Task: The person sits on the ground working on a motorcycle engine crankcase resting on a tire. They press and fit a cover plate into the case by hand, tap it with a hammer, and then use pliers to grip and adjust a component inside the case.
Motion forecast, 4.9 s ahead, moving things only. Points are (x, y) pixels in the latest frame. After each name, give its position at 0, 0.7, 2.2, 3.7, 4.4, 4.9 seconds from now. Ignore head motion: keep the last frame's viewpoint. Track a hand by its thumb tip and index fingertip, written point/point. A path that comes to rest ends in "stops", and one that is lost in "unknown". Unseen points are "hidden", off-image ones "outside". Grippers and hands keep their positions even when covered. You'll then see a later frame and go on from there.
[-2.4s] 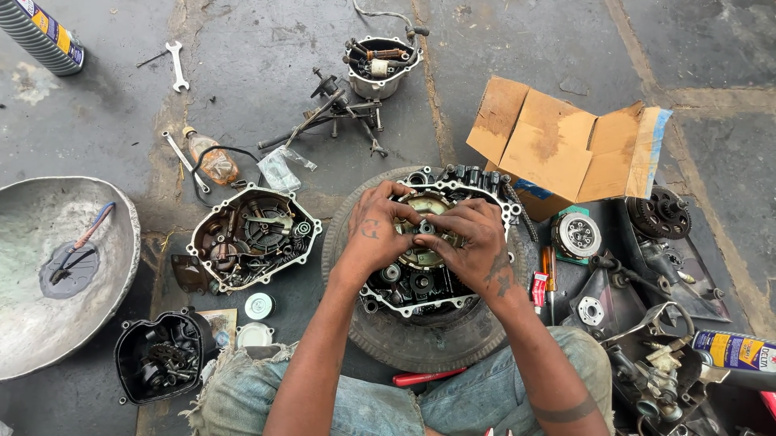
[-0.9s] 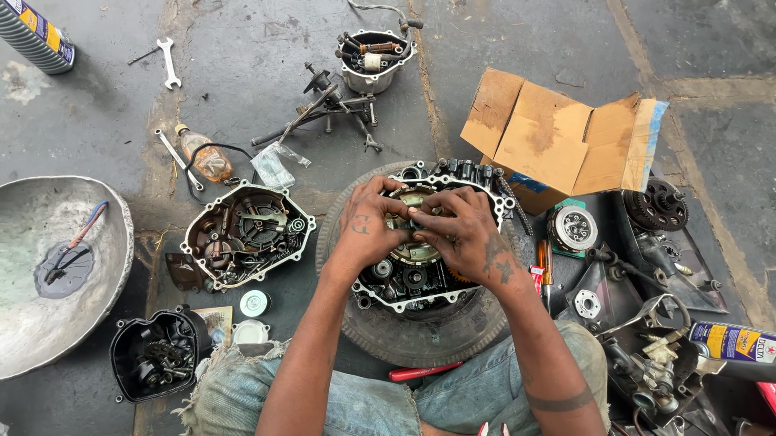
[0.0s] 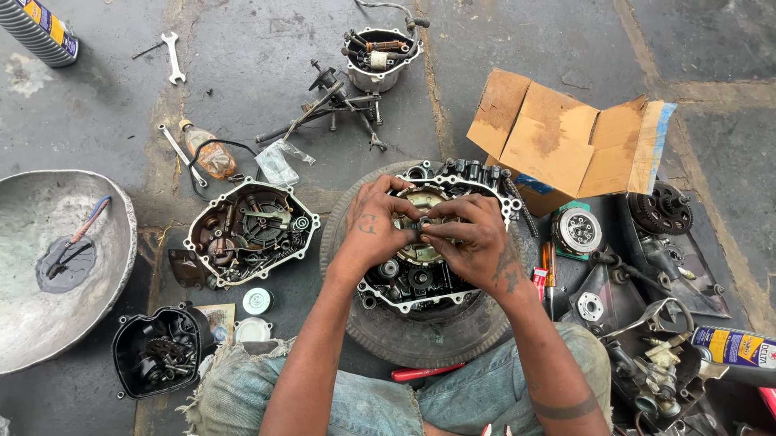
left hand: (423, 238)/(419, 219) (422, 240)/(418, 218) (417, 243)/(417, 219) (414, 227)/(420, 217) (422, 225)/(413, 223) (421, 222)/(415, 220)
right hand: (428, 240)/(424, 228) (416, 237)/(428, 214) (423, 242)/(422, 202) (423, 241)/(433, 212) stops

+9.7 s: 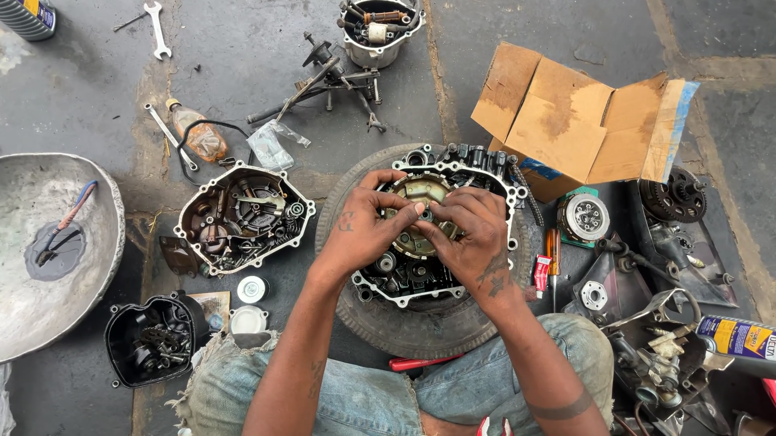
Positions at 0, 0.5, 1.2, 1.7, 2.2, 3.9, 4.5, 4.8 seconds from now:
steel-headed hammer: hidden hidden hidden hidden hidden outside (451, 210) (435, 206)
left hand: (422, 210)/(418, 206) (420, 211)/(420, 207) (422, 215)/(418, 209) (418, 211)/(417, 206) (417, 221)/(418, 208) (419, 242)/(410, 217) stops
right hand: (418, 226)/(434, 206) (418, 224)/(430, 203) (424, 232)/(430, 207) (421, 223)/(434, 203) (432, 238)/(449, 202) outside/(717, 409) (455, 253)/(470, 213) (439, 249)/(448, 225)

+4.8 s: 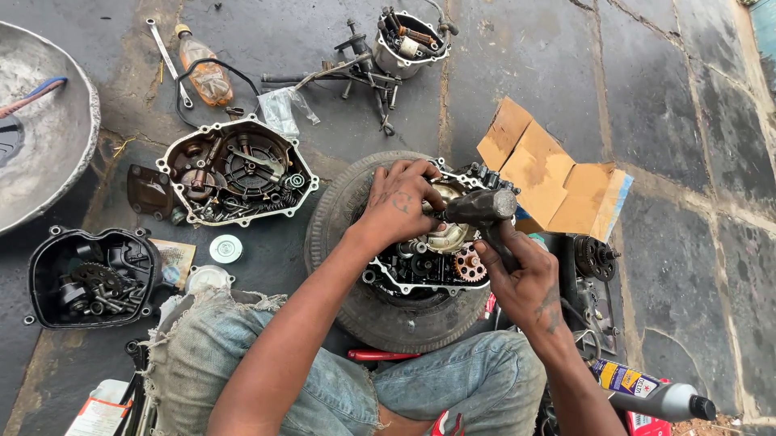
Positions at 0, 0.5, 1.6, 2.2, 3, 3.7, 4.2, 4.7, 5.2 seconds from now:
steel-headed hammer: (483, 207) (489, 203) (475, 206) (488, 207) (501, 207) (490, 222) (490, 219) (464, 211) (473, 212)
right hand: (477, 245)/(487, 227) (479, 243)/(492, 223) (473, 243)/(484, 215) (482, 239)/(496, 217) (492, 244)/(509, 216) (486, 257)/(502, 229) (484, 254)/(499, 227) (470, 248)/(486, 219) (470, 250)/(480, 224)

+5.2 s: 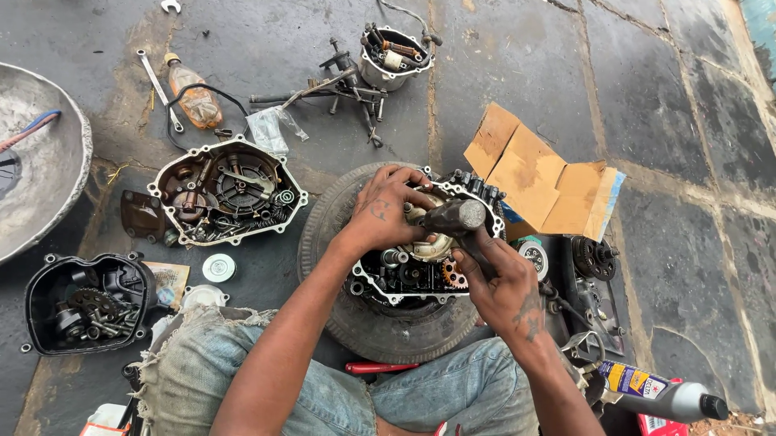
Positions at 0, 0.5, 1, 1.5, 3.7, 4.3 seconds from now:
steel-headed hammer: (455, 217) (472, 209) (462, 220) (454, 211) (585, 342) (470, 195)
right hand: (454, 255)/(463, 228) (468, 245)/(480, 220) (460, 251)/(469, 223) (454, 250)/(468, 217) (574, 376)/(584, 361) (476, 233)/(483, 209)

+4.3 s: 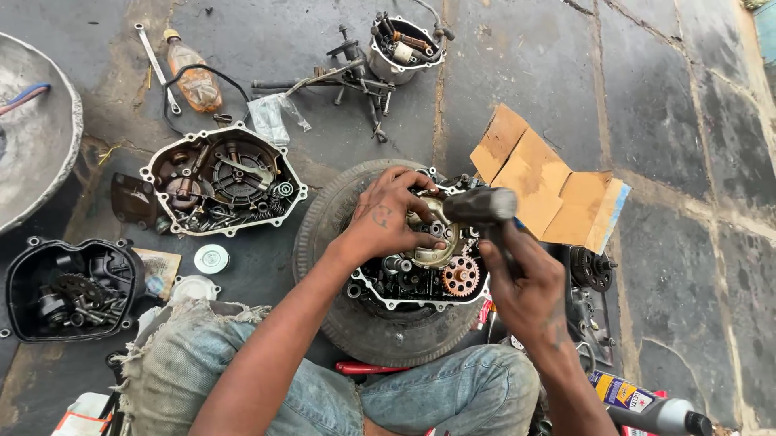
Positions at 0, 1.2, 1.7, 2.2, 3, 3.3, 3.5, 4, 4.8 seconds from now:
small steel nut: (438, 229) (438, 229) (438, 229) (432, 234) outside outside (526, 332) (457, 235) (450, 226)
left hand: (439, 250)/(427, 227) (431, 257)/(447, 223) (431, 258)/(445, 233) (433, 252)/(442, 233) outside outside/(592, 433) (490, 334)/(511, 300) (426, 241)/(443, 219) (434, 241)/(441, 224)

